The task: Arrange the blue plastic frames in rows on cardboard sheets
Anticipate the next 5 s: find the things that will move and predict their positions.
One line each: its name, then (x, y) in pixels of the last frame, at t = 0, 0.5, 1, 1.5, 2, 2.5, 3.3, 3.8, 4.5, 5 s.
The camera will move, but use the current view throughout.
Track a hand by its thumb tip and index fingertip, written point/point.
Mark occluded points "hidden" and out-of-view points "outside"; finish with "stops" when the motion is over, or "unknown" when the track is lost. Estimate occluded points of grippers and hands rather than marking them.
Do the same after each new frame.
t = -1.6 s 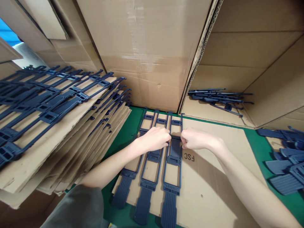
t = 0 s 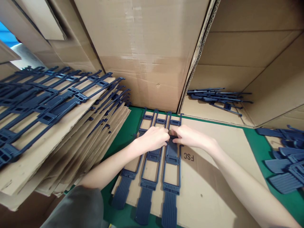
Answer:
left hand: (165, 144)/(165, 142) (165, 141)/(165, 140) (146, 154)/(160, 125) (144, 155)/(159, 128) (156, 151)/(162, 125) (161, 162)/(161, 139) (159, 159)/(161, 137) (185, 157)/(191, 143) (187, 156)/(199, 149) (186, 155)/(198, 149)
right hand: (175, 141)/(176, 138) (174, 139)/(174, 137) (170, 165)/(165, 129) (168, 165)/(165, 129) (167, 155)/(167, 126) (155, 155)/(161, 133) (179, 148)/(189, 126) (280, 211)/(276, 209) outside (298, 159)/outside

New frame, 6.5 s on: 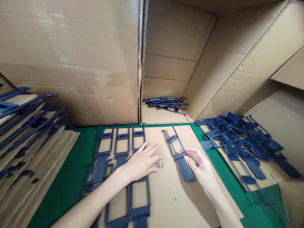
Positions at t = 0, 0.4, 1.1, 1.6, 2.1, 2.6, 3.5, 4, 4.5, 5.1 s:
blue plastic frame: (178, 151) (170, 151) (163, 153) (156, 152) (154, 150) (156, 145) stops
blue plastic frame: hidden hidden hidden hidden hidden hidden (216, 138) (221, 136) (222, 150) (198, 164)
left hand: (157, 171)/(164, 157) (156, 172)/(161, 154) (137, 167)/(146, 144) (137, 166)/(147, 145) (137, 166)/(146, 144) (138, 166)/(147, 144) (135, 163)/(145, 144) (136, 163)/(145, 143) (136, 164)/(146, 144) (145, 173)/(155, 153)
right hand: (186, 156)/(184, 152) (175, 161)/(170, 156) (169, 148)/(166, 149) (165, 150)/(158, 148) (161, 154)/(157, 153) (161, 156)/(156, 151) (211, 141)/(204, 134) (226, 139)/(215, 135) (239, 160)/(257, 161) (221, 172)/(222, 169)

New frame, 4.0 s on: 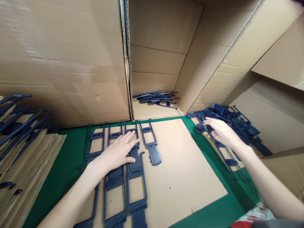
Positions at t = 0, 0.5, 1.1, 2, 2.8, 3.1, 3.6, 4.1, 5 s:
blue plastic frame: (209, 127) (209, 140) (189, 155) (166, 182) (162, 188) (165, 188) (161, 186) stops
left hand: (131, 160)/(139, 141) (131, 162)/(140, 142) (140, 169)/(149, 150) (140, 170)/(145, 159) (139, 170)/(145, 159) (139, 169)/(145, 159) (139, 170)/(145, 158) (142, 170)/(146, 157) (146, 173)/(155, 159)
right hand: (214, 129)/(204, 126) (223, 147)/(238, 147) (210, 159)/(210, 156) (198, 227)/(188, 216) (167, 182)/(157, 178) (170, 181)/(159, 181) (163, 183)/(153, 178) (162, 188)/(153, 178) (222, 157)/(224, 159)

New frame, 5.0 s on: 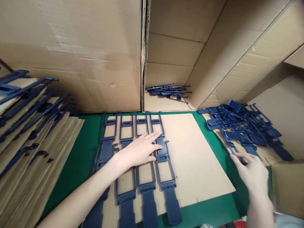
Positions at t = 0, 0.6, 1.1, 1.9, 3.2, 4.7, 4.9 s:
blue plastic frame: (237, 151) (209, 135) (191, 136) (185, 139) (179, 130) stops
left hand: (153, 160)/(163, 148) (153, 161)/(163, 149) (160, 155)/(167, 139) (168, 141)/(162, 149) (155, 125)/(150, 127) stops
right hand: (232, 154)/(235, 156) (215, 140)/(213, 138) (192, 145)/(196, 144) (194, 144)/(192, 142) (187, 145)/(185, 144) (186, 148)/(183, 144) (186, 149)/(183, 144)

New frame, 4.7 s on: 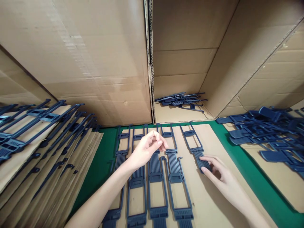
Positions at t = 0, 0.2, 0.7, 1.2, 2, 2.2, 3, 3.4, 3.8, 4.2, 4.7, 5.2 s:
blue plastic frame: (193, 144) (193, 144) (193, 144) (190, 143) (185, 143) stops
left hand: (165, 140)/(158, 144) (165, 141)/(159, 144) (165, 144)/(159, 149) (170, 176)/(177, 156) (169, 177)/(175, 158) (169, 177)/(175, 158) (167, 174)/(175, 157) (167, 174)/(175, 156) (167, 173)/(175, 156) stops
right hand: (204, 167)/(201, 161) (204, 168)/(201, 160) (204, 168)/(200, 161) (196, 172)/(194, 159) (196, 171)/(191, 163) (196, 171)/(191, 163) (197, 171)/(189, 162) (197, 171)/(189, 163) (197, 169)/(189, 163) stops

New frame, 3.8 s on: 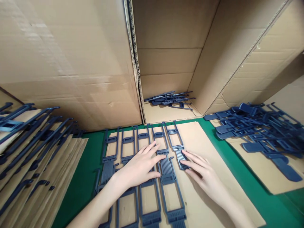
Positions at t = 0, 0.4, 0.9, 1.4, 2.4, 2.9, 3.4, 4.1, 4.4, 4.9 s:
blue plastic frame: hidden hidden hidden hidden hidden (256, 128) (281, 98) (155, 157) (159, 162) (193, 185)
left hand: (159, 176)/(167, 157) (159, 176)/(166, 158) (159, 176)/(166, 157) (157, 175)/(166, 158) (158, 181)/(171, 170) (159, 177)/(167, 169) (158, 169)/(166, 161) (166, 164)/(158, 130) (154, 150)/(164, 139) (175, 198)/(181, 166)
right hand: (188, 169)/(181, 163) (188, 169)/(180, 163) (189, 169)/(180, 163) (190, 169)/(180, 165) (213, 158)/(205, 153) (247, 123)/(247, 119) (294, 100)/(291, 96) (165, 172)/(157, 165) (186, 159)/(178, 153) (216, 195)/(214, 196)

